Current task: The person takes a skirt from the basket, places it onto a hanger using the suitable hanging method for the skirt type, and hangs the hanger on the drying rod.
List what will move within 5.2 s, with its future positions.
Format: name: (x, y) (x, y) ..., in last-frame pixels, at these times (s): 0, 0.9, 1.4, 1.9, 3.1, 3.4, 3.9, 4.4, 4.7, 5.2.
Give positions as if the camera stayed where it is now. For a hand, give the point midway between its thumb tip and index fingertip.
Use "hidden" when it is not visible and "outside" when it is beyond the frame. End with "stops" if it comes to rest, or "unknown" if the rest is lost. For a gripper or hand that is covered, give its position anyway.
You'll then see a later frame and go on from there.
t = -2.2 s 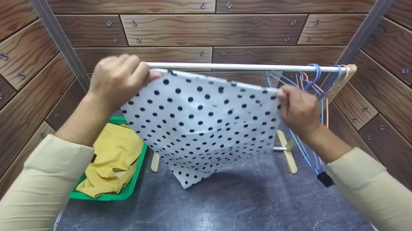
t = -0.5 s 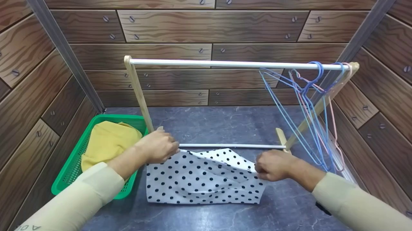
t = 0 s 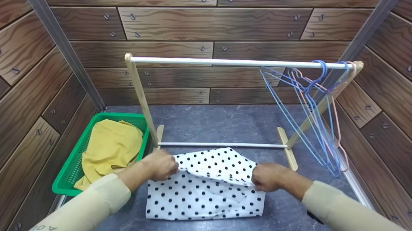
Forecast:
white skirt with black polka dots: (206, 186) (205, 190) (206, 188) (207, 187) (213, 177) (217, 171) (217, 153) (209, 141) (194, 148) (195, 150)
left hand: (182, 173) (191, 163) (190, 158) (192, 157) (214, 139) (208, 139) (178, 125) (158, 96) (152, 93) (162, 83)
right hand: (263, 188) (262, 217) (267, 172) (258, 165) (240, 136) (247, 128) (269, 111) (276, 105) (274, 121) (270, 127)

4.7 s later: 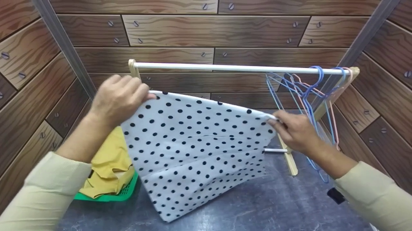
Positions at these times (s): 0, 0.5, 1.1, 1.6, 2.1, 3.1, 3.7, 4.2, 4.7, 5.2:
white skirt with black polka dots: (195, 151) (195, 153) (207, 152) (206, 159) (207, 158) (205, 158) (204, 166) (204, 168) (204, 171) (206, 172)
left hand: (155, 97) (164, 88) (182, 96) (185, 112) (192, 151) (185, 205) (189, 224) (193, 226) (195, 225) (189, 192)
right hand: (273, 125) (269, 131) (269, 127) (261, 130) (248, 152) (241, 197) (245, 204) (243, 207) (244, 211) (246, 211)

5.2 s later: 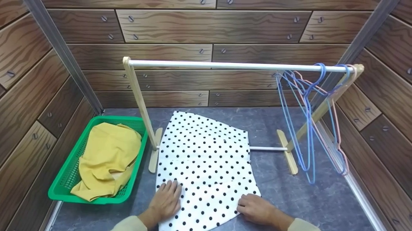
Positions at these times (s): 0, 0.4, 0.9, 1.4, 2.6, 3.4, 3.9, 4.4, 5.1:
light blue wire hanger: (300, 122) (300, 122) (300, 122) (300, 122) (290, 113) (264, 118) (264, 120) (272, 117) (266, 145)
left hand: (188, 193) (183, 186) (162, 164) (148, 164) (146, 173) (147, 173) (147, 169) stops
right hand: (246, 211) (246, 206) (250, 176) (273, 153) (314, 141) (301, 144) (302, 149) (302, 155) (292, 179)

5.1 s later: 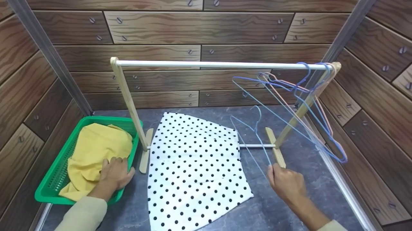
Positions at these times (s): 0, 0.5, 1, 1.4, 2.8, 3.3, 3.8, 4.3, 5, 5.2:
light blue wire hanger: (254, 141) (257, 149) (255, 151) (254, 151) (253, 152) (253, 158) (250, 156) (248, 158) (245, 162) (244, 163)
left hand: (138, 167) (176, 171) (230, 200) (236, 201) (234, 195) (231, 180) (234, 182) (237, 188) (244, 200) (237, 191)
right hand: (279, 173) (275, 175) (271, 178) (269, 173) (266, 181) (263, 174) (259, 171) (257, 171) (253, 177) (252, 180)

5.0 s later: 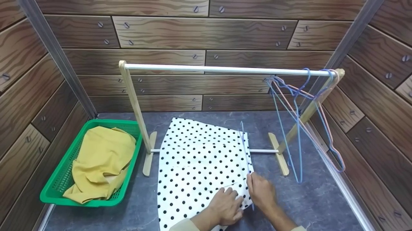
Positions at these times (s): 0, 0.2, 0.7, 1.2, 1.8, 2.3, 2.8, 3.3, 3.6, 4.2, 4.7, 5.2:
light blue wire hanger: (247, 166) (247, 166) (244, 171) (243, 174) (237, 177) (238, 177) (238, 178) (233, 176) (230, 176) (232, 178) (225, 176) (223, 174)
left hand: (246, 204) (239, 194) (237, 172) (240, 151) (239, 155) (238, 157) (237, 159) (237, 155) (234, 154) (238, 161) (231, 161) (227, 159)
right hand: (255, 180) (255, 184) (253, 187) (251, 193) (254, 192) (255, 177) (250, 178) (250, 174) (251, 175) (251, 174) (253, 176) (255, 177)

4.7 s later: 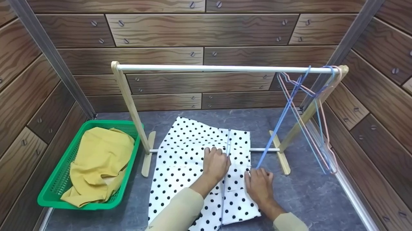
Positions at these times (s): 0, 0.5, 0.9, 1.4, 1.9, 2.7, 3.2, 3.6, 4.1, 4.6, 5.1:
light blue wire hanger: (225, 176) (222, 174) (216, 174) (221, 176) (203, 171) (212, 174) (196, 168) (188, 166) (204, 170) (208, 173) (205, 171)
left hand: (231, 161) (226, 160) (221, 158) (226, 171) (205, 165) (217, 180) (200, 170) (192, 168) (211, 177) (212, 186) (209, 181)
right hand: (254, 175) (255, 176) (258, 176) (255, 200) (260, 190) (242, 206) (254, 193) (259, 189) (251, 201) (231, 209) (217, 212)

